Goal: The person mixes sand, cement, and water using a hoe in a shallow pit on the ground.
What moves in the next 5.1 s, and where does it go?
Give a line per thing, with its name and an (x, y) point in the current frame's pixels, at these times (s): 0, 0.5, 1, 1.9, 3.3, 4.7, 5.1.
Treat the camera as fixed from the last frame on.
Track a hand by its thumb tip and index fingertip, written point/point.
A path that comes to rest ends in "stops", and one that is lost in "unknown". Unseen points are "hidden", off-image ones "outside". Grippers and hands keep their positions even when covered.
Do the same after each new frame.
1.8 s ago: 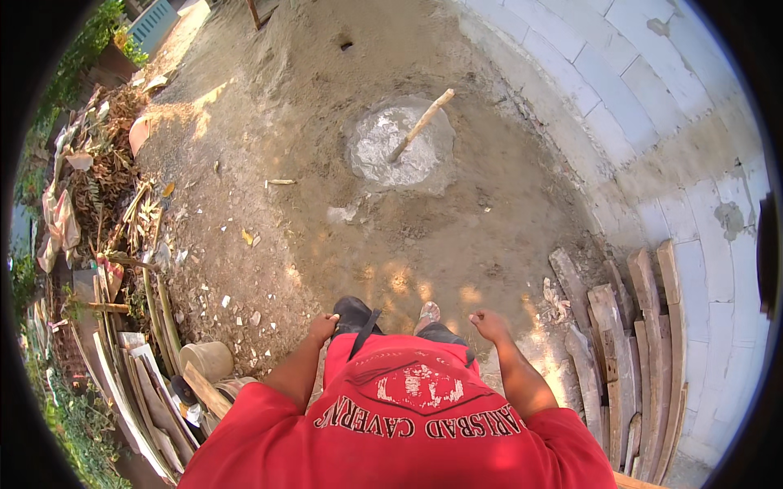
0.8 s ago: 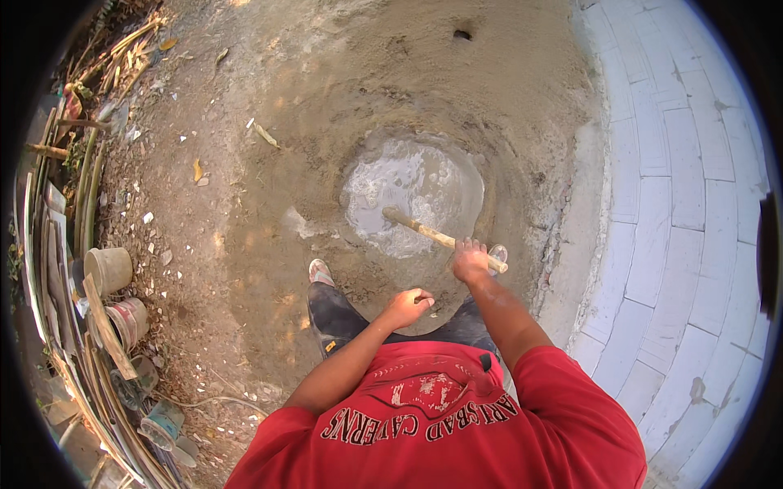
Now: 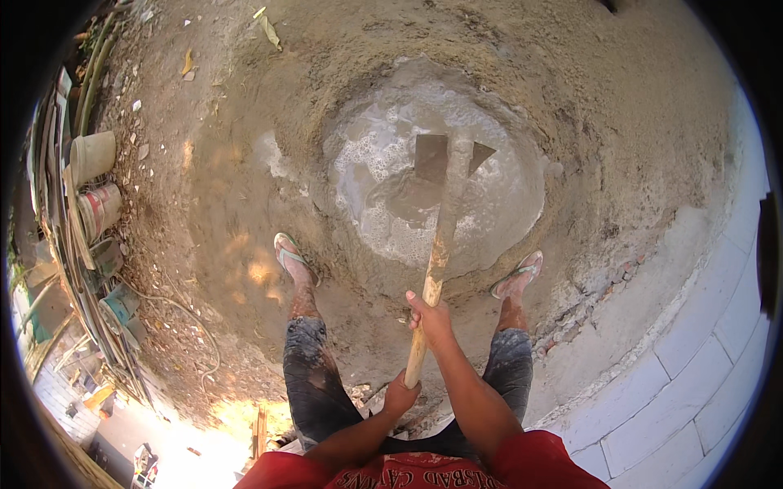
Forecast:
wooden-handled hoe: (443, 238) (398, 67) (354, 96) (314, 132) (532, 85) (595, 184) (561, 175)
left hand: (426, 383)/(417, 374) (380, 195)/(370, 193) (343, 259)/(332, 254) (357, 265)/(353, 266) (478, 191)/(468, 179) (490, 295)/(483, 283) (544, 297)/(534, 291)
right hand: (410, 291)/(418, 298) (374, 74)/(378, 80) (321, 128)/(329, 129) (303, 163)/(309, 163) (519, 84)/(518, 91) (580, 199)/(582, 199) (564, 172)/(567, 179)

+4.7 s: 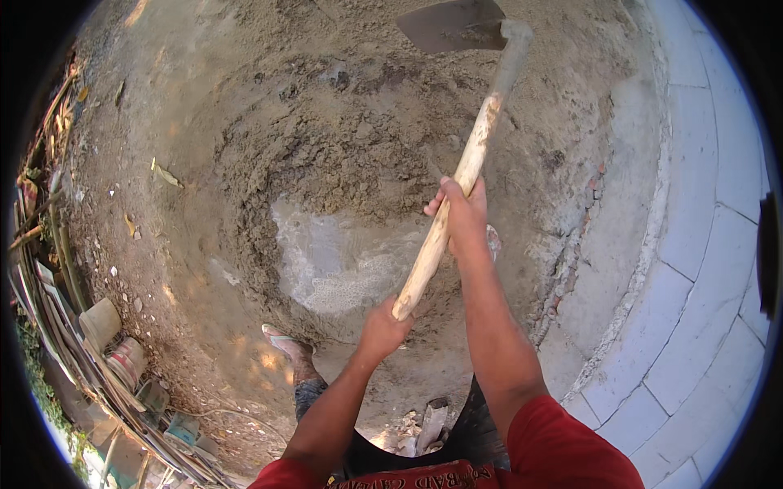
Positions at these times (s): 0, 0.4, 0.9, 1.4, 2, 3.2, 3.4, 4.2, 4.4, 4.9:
wooden-handled hoe: (478, 141) (437, 159) (500, 123) (479, 256) (498, 205) (449, 353) (475, 358) (431, 358) (474, 364) (461, 328)
left hand: (412, 316)/(404, 307) (457, 299)/(448, 295) (486, 256)/(478, 252) (433, 414)/(428, 402) (481, 328)/(470, 324) (429, 463)/(423, 461) (444, 470)/(438, 467) (381, 469)/(372, 465) (415, 469)/(406, 462) (430, 406)/(424, 403)
right hand: (445, 179)/(455, 174) (430, 156)/(444, 157) (483, 124)/(493, 125) (456, 280)/(466, 275) (482, 204)/(488, 206) (437, 350)/(452, 343) (457, 365)/(466, 359) (404, 358)/(414, 353) (449, 365)/(452, 361) (448, 313)/(449, 317)

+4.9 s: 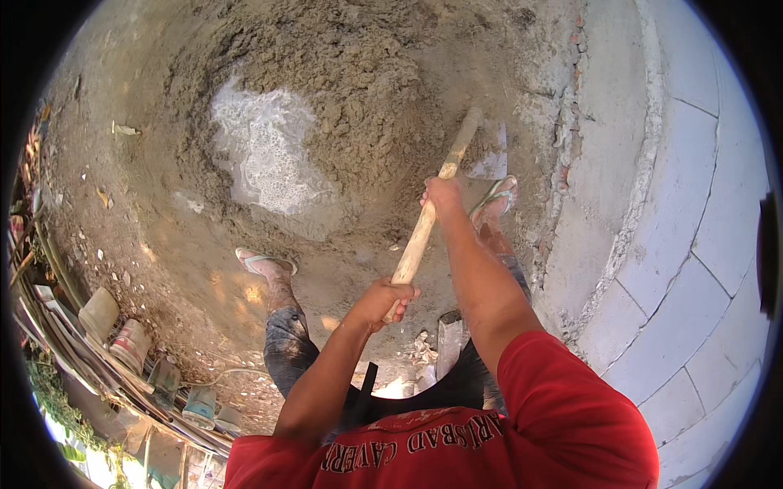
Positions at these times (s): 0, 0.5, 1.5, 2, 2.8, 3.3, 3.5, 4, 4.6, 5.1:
wooden-handled hoe: (443, 186) (362, 272) (293, 300) (457, 286) (201, 296) (358, 338) (364, 330) (205, 266) (253, 316) (176, 251)
left hand: (418, 292)/(410, 291) (315, 425)/(305, 419) (228, 408)/(224, 396) (417, 363)/(412, 358) (120, 364)/(114, 343) (287, 398)/(284, 385) (312, 387)/(309, 375) (129, 295)/(131, 273) (180, 351)/(182, 336) (93, 259)/(97, 242)
right hand: (427, 179)/(428, 185) (338, 266)/(342, 272) (289, 262)/(289, 269) (444, 264)/(443, 267) (218, 245)/(217, 247) (351, 317)/(349, 317) (362, 308)/(360, 309) (232, 236)/(231, 238) (257, 293)/(257, 293) (201, 219)/(202, 222)

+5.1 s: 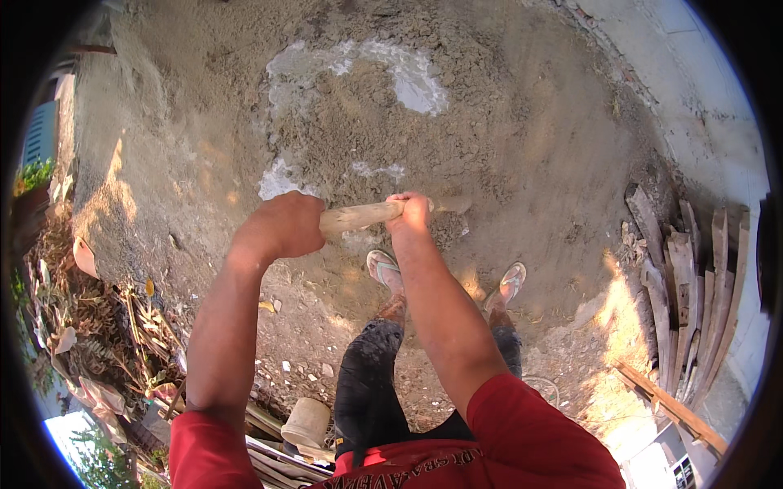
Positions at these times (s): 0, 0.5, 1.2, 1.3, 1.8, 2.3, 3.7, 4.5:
wooden-handled hoe: (401, 209) (457, 194) (465, 135) (455, 114) (589, 215) (550, 227) (515, 113) (505, 55)
left hand: (307, 239)/(306, 227) (338, 250)/(337, 228) (394, 192)/(365, 178) (363, 188)/(331, 171) (580, 313)/(551, 301) (552, 380)/(526, 378) (546, 181)/(527, 193) (555, 117)/(546, 125)
right hand: (401, 194)/(404, 196) (458, 177)/(457, 179) (443, 128)/(445, 129) (430, 113)/(433, 114) (570, 202)/(572, 206) (531, 220)/(534, 221) (487, 108)/(485, 113) (483, 58)/(484, 60)

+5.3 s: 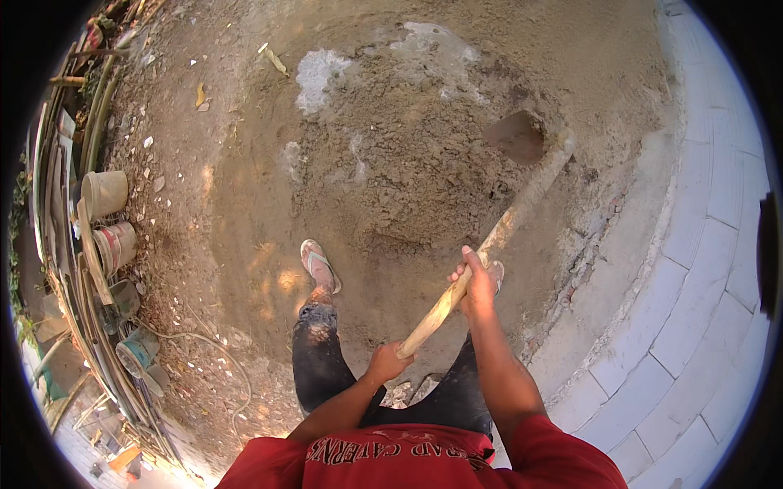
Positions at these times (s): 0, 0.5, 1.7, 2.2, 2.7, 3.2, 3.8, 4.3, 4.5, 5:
wooden-handled hoe: (495, 238) (434, 282) (403, 264) (435, 244) (538, 267) (438, 261) (422, 263) (421, 212) (419, 267) (381, 217)
left hand: (414, 355)/(407, 347) (437, 383)/(429, 386) (460, 361)/(458, 365) (428, 351)/(418, 352) (434, 341)/(431, 335) (394, 373)/(385, 370) (421, 377)/(413, 377) (439, 321)/(433, 327) (435, 385)/(427, 387) (449, 305)/(448, 313)
right hand: (467, 249)/(471, 252) (423, 286)/(430, 283) (394, 271)/(403, 265) (422, 238)/(428, 239) (523, 259)/(523, 263) (427, 261)/(428, 262) (414, 270)/(422, 267) (407, 208)/(417, 207) (404, 279)/(414, 275) (366, 215)/(376, 206)

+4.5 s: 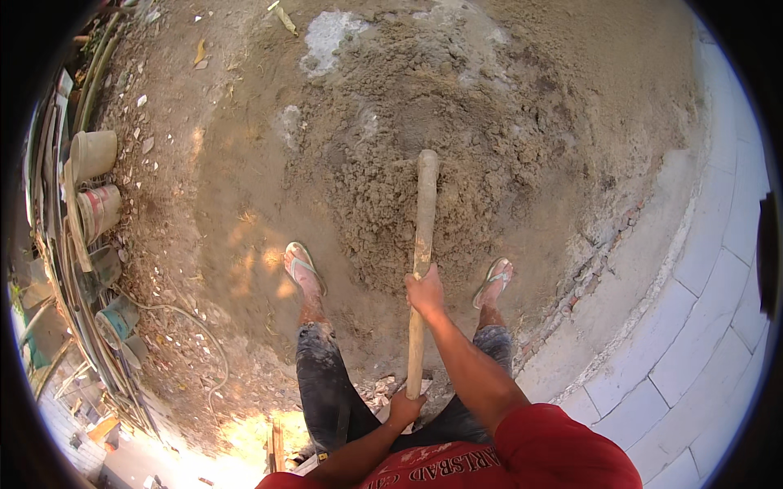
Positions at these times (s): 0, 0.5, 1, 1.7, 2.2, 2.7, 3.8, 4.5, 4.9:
wooden-handled hoe: (422, 259) (386, 198) (315, 169) (500, 166) (439, 268) (515, 191) (500, 235) (571, 236) (496, 232)
left hand: (426, 391)/(417, 392) (455, 308)/(452, 317) (405, 301)/(402, 308) (474, 334)/(463, 333) (420, 403)/(411, 401) (457, 290)/(444, 285) (429, 310)/(418, 297) (525, 318)/(513, 313) (466, 319)/(459, 317)
right hand: (405, 271)/(417, 268) (369, 193)/(381, 185) (309, 183)/(325, 170) (483, 172)/(491, 172) (428, 265)/(435, 266) (512, 173)/(510, 177) (494, 219)/(490, 222) (561, 229)/(565, 237) (481, 224)/(486, 228)

